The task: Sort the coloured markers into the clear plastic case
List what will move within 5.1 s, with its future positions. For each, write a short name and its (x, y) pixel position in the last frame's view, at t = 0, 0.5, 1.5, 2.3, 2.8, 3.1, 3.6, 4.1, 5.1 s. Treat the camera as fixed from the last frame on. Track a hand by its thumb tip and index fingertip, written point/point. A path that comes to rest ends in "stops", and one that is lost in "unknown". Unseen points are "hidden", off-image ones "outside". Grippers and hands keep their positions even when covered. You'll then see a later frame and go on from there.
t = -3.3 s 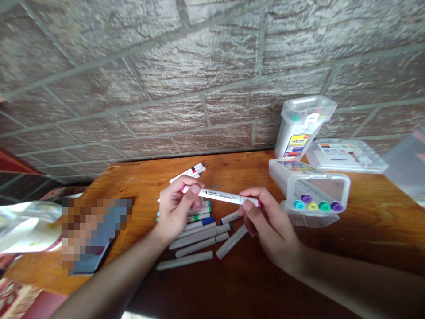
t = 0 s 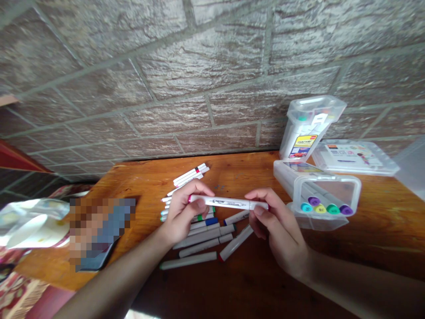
right hand: (254, 202)/(245, 201) (249, 204)/(244, 202) (248, 202)/(242, 205) (249, 202)/(242, 205) (246, 206)/(241, 206) (246, 210)/(242, 206) (245, 208)/(241, 206) (247, 206)/(241, 206) (248, 203)/(241, 206)

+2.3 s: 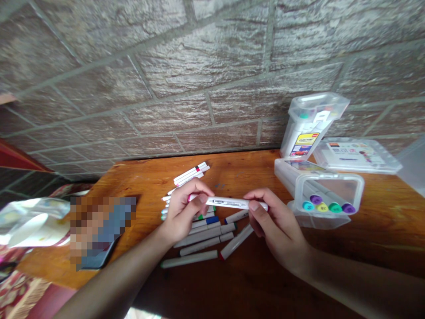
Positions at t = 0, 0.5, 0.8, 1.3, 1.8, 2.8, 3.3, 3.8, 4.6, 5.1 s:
left hand: (206, 194)/(211, 198) (208, 200)/(210, 198) (210, 204)/(210, 198) (209, 202)/(211, 198) (208, 197)/(210, 198) (207, 194)/(210, 199) (207, 197)/(210, 200) (207, 201)/(211, 200) stops

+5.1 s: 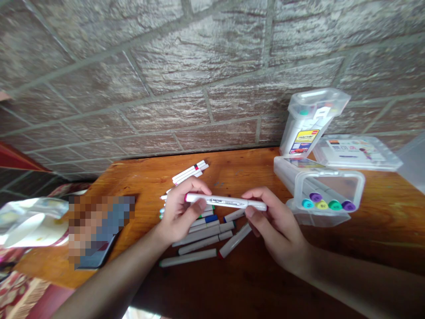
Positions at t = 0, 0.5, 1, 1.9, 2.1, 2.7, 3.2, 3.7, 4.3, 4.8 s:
left hand: (206, 200)/(208, 197) (206, 199)/(208, 197) (206, 197)/(208, 198) (206, 198)/(208, 198) (205, 198)/(208, 198) (201, 197)/(209, 197) (201, 197)/(209, 197) (203, 196)/(208, 198) (201, 191)/(208, 197) (203, 191)/(209, 199)

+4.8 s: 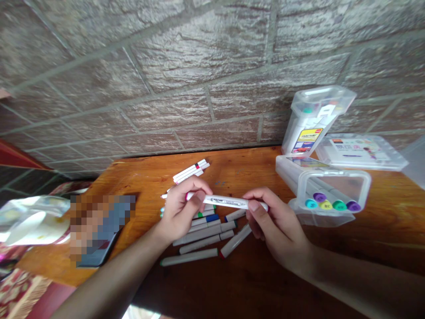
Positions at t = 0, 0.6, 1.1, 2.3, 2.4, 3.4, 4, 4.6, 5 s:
white marker with pink ends: (227, 202) (227, 202) (227, 202) (230, 198) (230, 198) (233, 201) (234, 202) (233, 198) (233, 193)
left hand: (204, 190)/(210, 198) (204, 191)/(206, 198) (204, 191)/(204, 199) (207, 188)/(207, 191) (207, 188)/(207, 191) (211, 197)/(210, 197) (210, 198)/(209, 198) (203, 194)/(207, 194) (199, 186)/(208, 188)
right hand: (250, 201)/(242, 204) (250, 201)/(241, 204) (249, 201)/(241, 204) (255, 206)/(250, 200) (255, 205)/(250, 200) (254, 203)/(252, 203) (254, 201)/(252, 206) (257, 192)/(255, 198) (260, 184)/(254, 190)

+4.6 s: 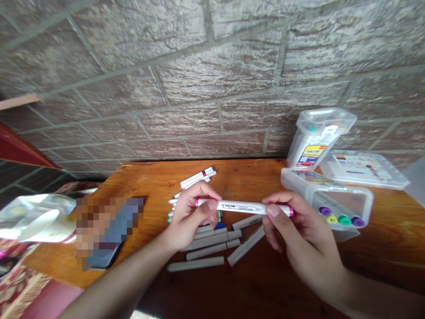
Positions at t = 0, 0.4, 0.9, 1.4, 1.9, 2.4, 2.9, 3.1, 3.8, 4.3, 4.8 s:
white marker with pink ends: (243, 207) (244, 202) (241, 198) (238, 196) (237, 197) (236, 196) (237, 196) (240, 199) (244, 204) (244, 205) (241, 198)
left hand: (214, 201)/(217, 202) (212, 194)/(220, 196) (206, 189)/(218, 191) (202, 185)/(218, 187) (197, 181)/(217, 183) (192, 180)/(216, 184) (205, 193)/(216, 185) (211, 196)/(218, 191) (223, 202)/(221, 200) (218, 201)/(221, 198) (211, 187)/(220, 188)
right hand: (268, 202)/(264, 208) (271, 196)/(263, 200) (274, 192)/(262, 194) (274, 192)/(259, 193) (279, 192)/(262, 191) (276, 197)/(259, 192) (270, 197)/(257, 193) (264, 199)/(256, 197) (261, 202)/(259, 207) (262, 201)/(260, 205) (268, 196)/(258, 198)

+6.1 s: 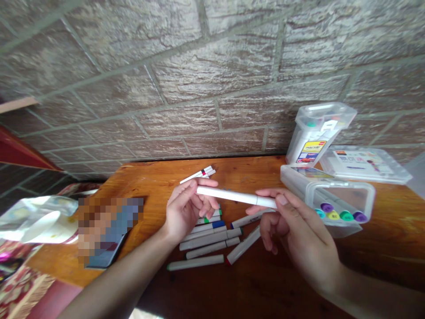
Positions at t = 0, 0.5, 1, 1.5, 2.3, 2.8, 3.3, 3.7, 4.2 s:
left hand: (201, 180)/(218, 183) (209, 185)/(223, 188) (226, 194)/(224, 196) (227, 192)/(223, 199) (221, 195)/(224, 196) (224, 196)/(222, 197) (220, 196)/(223, 196) (217, 193)/(221, 193) (215, 188)/(221, 187)
right hand: (274, 191)/(258, 194) (265, 198)/(258, 200) (257, 200)/(255, 205) (254, 202)/(255, 211) (256, 203)/(255, 211) (257, 205)/(254, 210) (258, 204)/(255, 207) (258, 201)/(256, 205) (260, 199)/(255, 200)

